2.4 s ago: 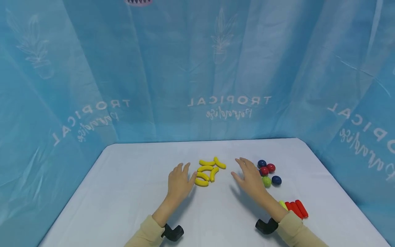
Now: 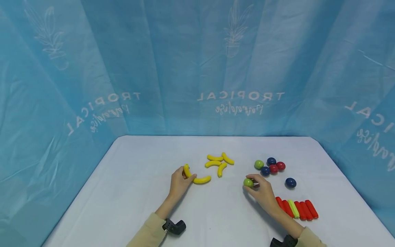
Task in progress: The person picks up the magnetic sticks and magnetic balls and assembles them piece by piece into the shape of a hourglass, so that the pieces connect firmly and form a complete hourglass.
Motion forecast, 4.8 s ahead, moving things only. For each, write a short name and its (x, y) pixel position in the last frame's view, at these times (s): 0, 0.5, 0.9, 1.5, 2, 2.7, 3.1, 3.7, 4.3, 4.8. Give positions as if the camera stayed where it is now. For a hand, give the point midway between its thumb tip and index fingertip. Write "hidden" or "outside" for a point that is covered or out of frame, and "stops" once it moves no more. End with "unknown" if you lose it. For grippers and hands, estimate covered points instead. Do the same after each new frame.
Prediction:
yellow curved magnetic stick: (187, 171) (187, 168) (190, 181) (202, 191) (202, 194) (199, 208) (198, 207) (199, 205) (200, 205) (203, 206)
yellow curved magnetic stick: (202, 180) (202, 180) (202, 180) (202, 180) (202, 180) (202, 180) (202, 182) (210, 182) stops
green magnetic ball: (248, 183) (247, 184) (242, 183) (221, 185) (212, 190) (205, 192) (202, 191) (198, 188) stops
left hand: (189, 173) (184, 168) (188, 182) (199, 191) (202, 192) (202, 191) (199, 190) stops
right hand: (241, 181) (240, 182) (235, 181) (215, 183) (207, 188) (205, 182) (199, 181) (206, 178) (209, 180) (208, 181)

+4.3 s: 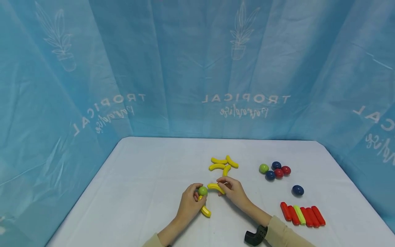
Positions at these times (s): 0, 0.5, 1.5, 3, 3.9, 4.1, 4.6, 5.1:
yellow curved magnetic stick: (204, 209) (207, 209) (208, 216) (217, 214) (222, 217) (223, 220) (220, 219) (217, 217)
yellow curved magnetic stick: (216, 187) (214, 186) (211, 191) (208, 190) (211, 193) (208, 197) (203, 199) (199, 196)
green magnetic ball: (203, 191) (202, 192) (199, 198) (204, 206) (207, 209) (208, 216) (205, 217) (202, 215)
dark blue magnetic ball: (270, 176) (270, 176) (270, 175) (239, 183) (221, 187) (216, 190) (211, 191) (207, 188)
right hand: (213, 182) (212, 184) (256, 170) (233, 182) (214, 186) (211, 188) (218, 176) (222, 170)

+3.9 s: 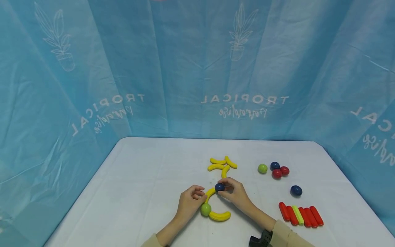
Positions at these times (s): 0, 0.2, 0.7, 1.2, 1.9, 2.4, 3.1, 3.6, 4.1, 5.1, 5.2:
yellow curved magnetic stick: (210, 193) (207, 197) (202, 199) (198, 196) (197, 196) (197, 196) (198, 200) (197, 217) stops
yellow curved magnetic stick: (225, 172) (225, 172) (225, 171) (226, 172) (229, 179) (219, 188) (217, 189) (212, 192) (209, 191) stops
green magnetic ball: (206, 209) (207, 217) (203, 217) (200, 216) (200, 215) (200, 215) (203, 217) (205, 224) stops
dark blue magnetic ball: (220, 187) (215, 190) (210, 191) (206, 188) (205, 188) (205, 188) (205, 191) (198, 196) (197, 196) stops
dark blue magnetic ball: (296, 191) (296, 191) (296, 191) (296, 191) (296, 191) (296, 191) (296, 191) (296, 191) (280, 189) (248, 187) (238, 188)
right hand: (213, 187) (209, 188) (216, 176) (221, 171) (229, 177) (218, 185) (216, 189) (227, 186) (273, 179) (240, 183) (231, 185)

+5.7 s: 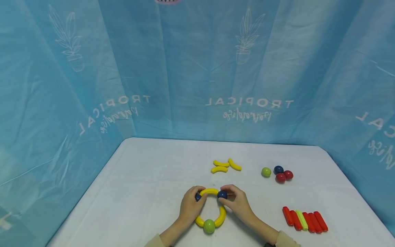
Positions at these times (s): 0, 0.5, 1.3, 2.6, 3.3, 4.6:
yellow curved magnetic stick: (221, 218) (220, 220) (225, 215) (240, 202) stops
yellow curved magnetic stick: (199, 220) (199, 220) (202, 219) (221, 217) stops
yellow curved magnetic stick: (209, 191) (209, 192) (211, 191) (219, 190) stops
green magnetic ball: (209, 226) (209, 227) (215, 224) (237, 216) stops
dark blue magnetic ball: (198, 197) (198, 197) (199, 197) (211, 202) stops
dark blue magnetic ball: (222, 196) (222, 197) (223, 197) (231, 189) stops
red straight magnetic stick: (321, 221) (321, 221) (321, 221) (321, 221) (320, 218) (255, 183)
left hand: (203, 190) (202, 191) (203, 191) (213, 197) stops
right hand: (215, 193) (219, 194) (223, 194) (248, 186) (311, 209) (250, 179)

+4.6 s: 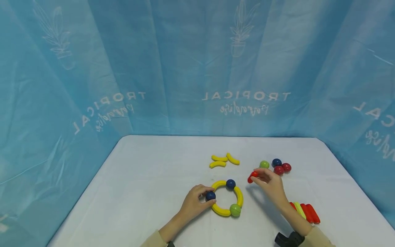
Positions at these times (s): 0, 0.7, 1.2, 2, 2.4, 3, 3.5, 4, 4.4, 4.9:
yellow curved magnetic stick: (239, 196) (239, 196) (239, 196) (239, 196) (239, 196) (239, 196) (239, 196) (239, 196) (232, 189) (224, 187)
yellow curved magnetic stick: (220, 211) (220, 211) (220, 211) (220, 211) (220, 211) (220, 211) (220, 211) (220, 211) (222, 213) (235, 210)
yellow curved magnetic stick: (218, 185) (218, 185) (218, 185) (218, 185) (218, 185) (218, 185) (218, 185) (218, 185) (212, 188) (211, 204)
green magnetic ball: (235, 210) (235, 210) (235, 210) (235, 210) (235, 210) (235, 210) (235, 210) (235, 210) (236, 205) (237, 195)
dark blue magnetic ball: (210, 196) (210, 196) (210, 196) (210, 196) (210, 196) (210, 196) (210, 196) (210, 196) (209, 203) (222, 214)
dark blue magnetic ball: (231, 184) (231, 184) (231, 184) (231, 184) (231, 184) (231, 184) (231, 184) (231, 184) (222, 183) (212, 190)
red straight magnetic stick: (253, 177) (232, 177) (232, 177) (232, 177) (232, 177) (232, 177) (232, 177) (232, 177) (223, 176) (213, 182)
red straight magnetic stick: (313, 213) (313, 213) (313, 213) (313, 213) (314, 212) (296, 196) (242, 196) (236, 202) (237, 198) (236, 187)
right hand: (248, 174) (227, 176) (252, 178) (303, 201) (307, 204) (290, 187) (237, 190) (228, 199) (228, 201) (231, 191)

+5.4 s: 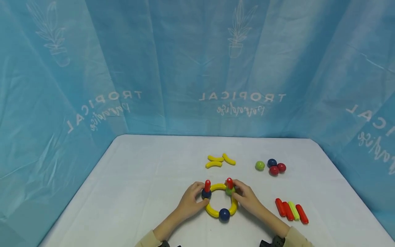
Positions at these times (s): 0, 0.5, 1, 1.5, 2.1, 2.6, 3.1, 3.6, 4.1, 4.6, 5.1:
red straight magnetic stick: (302, 214) (302, 214) (302, 213) (303, 212) (287, 194) (238, 198) (229, 204) stops
right hand: (224, 186) (243, 183) (288, 192) (294, 203) (280, 186) (233, 193) (222, 201) (217, 203) (220, 204) (255, 171) (267, 168)

